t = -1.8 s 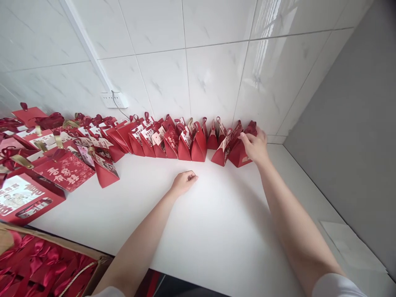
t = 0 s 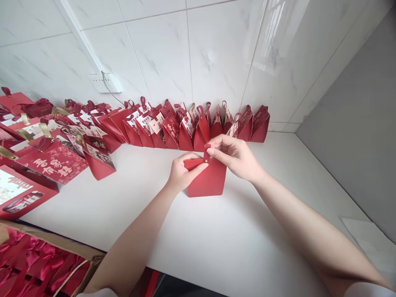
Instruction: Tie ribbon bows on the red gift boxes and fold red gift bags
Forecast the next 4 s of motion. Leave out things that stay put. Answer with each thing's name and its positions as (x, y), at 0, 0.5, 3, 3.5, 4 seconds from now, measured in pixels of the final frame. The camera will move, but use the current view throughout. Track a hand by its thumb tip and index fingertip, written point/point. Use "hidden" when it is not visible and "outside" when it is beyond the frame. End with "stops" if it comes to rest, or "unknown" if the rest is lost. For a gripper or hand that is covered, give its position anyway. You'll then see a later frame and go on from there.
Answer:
red gift box with window and ribbon loop: (206, 177) (203, 171) (193, 153) (213, 162) (223, 174)
left hand: (207, 164)/(205, 163) (193, 155)/(195, 156) (184, 152)/(189, 152) (226, 184)/(236, 195) (222, 177)/(225, 179)
right hand: (209, 153)/(207, 149) (208, 158)/(206, 141) (196, 177)/(200, 153) (239, 128)/(204, 146) (249, 126)/(232, 150)

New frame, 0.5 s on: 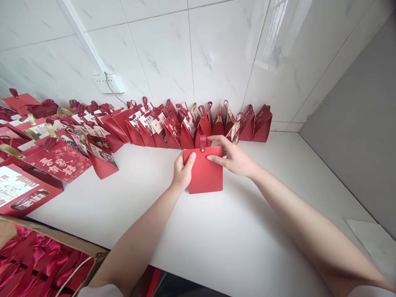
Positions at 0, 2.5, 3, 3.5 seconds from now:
red gift box with window and ribbon loop: (204, 171) (194, 152) (214, 161) (224, 174)
left hand: (194, 154)/(196, 156) (185, 151)/(190, 152) (227, 184)/(237, 195) (223, 177)/(226, 178)
right hand: (209, 158)/(207, 141) (197, 177)/(201, 153) (240, 128)/(205, 146) (250, 126)/(233, 149)

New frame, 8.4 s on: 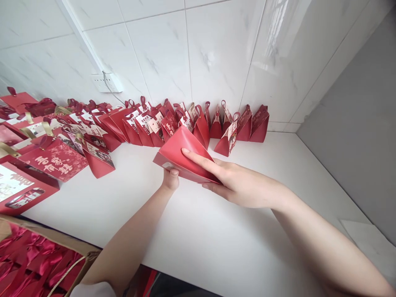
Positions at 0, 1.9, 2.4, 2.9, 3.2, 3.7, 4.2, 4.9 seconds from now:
red gift box with window and ribbon loop: (186, 157) (211, 167) (209, 165) stops

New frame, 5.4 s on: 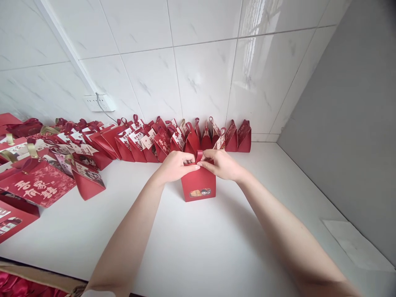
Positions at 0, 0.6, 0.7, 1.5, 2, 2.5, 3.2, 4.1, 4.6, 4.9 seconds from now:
red gift box with window and ribbon loop: (199, 182) (200, 183) (199, 182) (199, 187) (201, 188) (203, 188) (201, 190) stops
left hand: (200, 167)/(193, 171) (201, 166)/(193, 172) (201, 167)/(191, 172) (196, 175)/(197, 173) (200, 172)/(198, 168) (199, 173)/(199, 172) (202, 174)/(200, 172) (191, 172)/(200, 162) (192, 177)/(185, 174) (192, 177)/(182, 176)
right hand: (201, 163)/(206, 167) (211, 161)/(197, 160) (212, 163)/(202, 163) (214, 156)/(209, 151) (208, 165)/(212, 170) (208, 169)/(203, 167) (208, 172)/(204, 174) (208, 175)/(208, 178) stops

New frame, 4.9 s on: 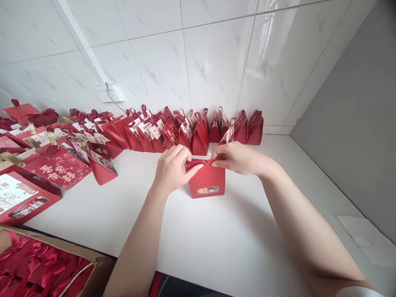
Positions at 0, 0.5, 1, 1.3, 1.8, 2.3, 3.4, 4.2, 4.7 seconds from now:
left hand: (200, 165)/(190, 164) (203, 168)/(199, 161) (206, 169)/(204, 161) (209, 166)/(208, 168) (208, 167)/(206, 166) (199, 159)/(200, 163) (198, 161)/(198, 166) (199, 166)/(198, 169) (201, 167)/(202, 161)
right hand: (216, 164)/(217, 167) (201, 162)/(188, 143) (214, 156)/(204, 147) (212, 162)/(208, 155) (208, 160)/(213, 158) (210, 161)/(203, 158) (211, 174)/(203, 170) (204, 165)/(206, 168) (214, 164)/(204, 153)

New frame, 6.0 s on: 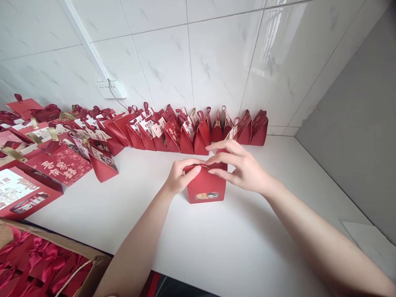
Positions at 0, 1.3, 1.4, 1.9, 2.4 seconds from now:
left hand: (200, 166)/(208, 164) (213, 170)/(210, 169) (213, 171)/(210, 168) (213, 170)/(213, 167) (206, 163)/(204, 173)
right hand: (216, 167)/(212, 163) (220, 153)/(219, 141) (220, 156)/(218, 143) (213, 153)/(209, 149) (216, 169)/(211, 169)

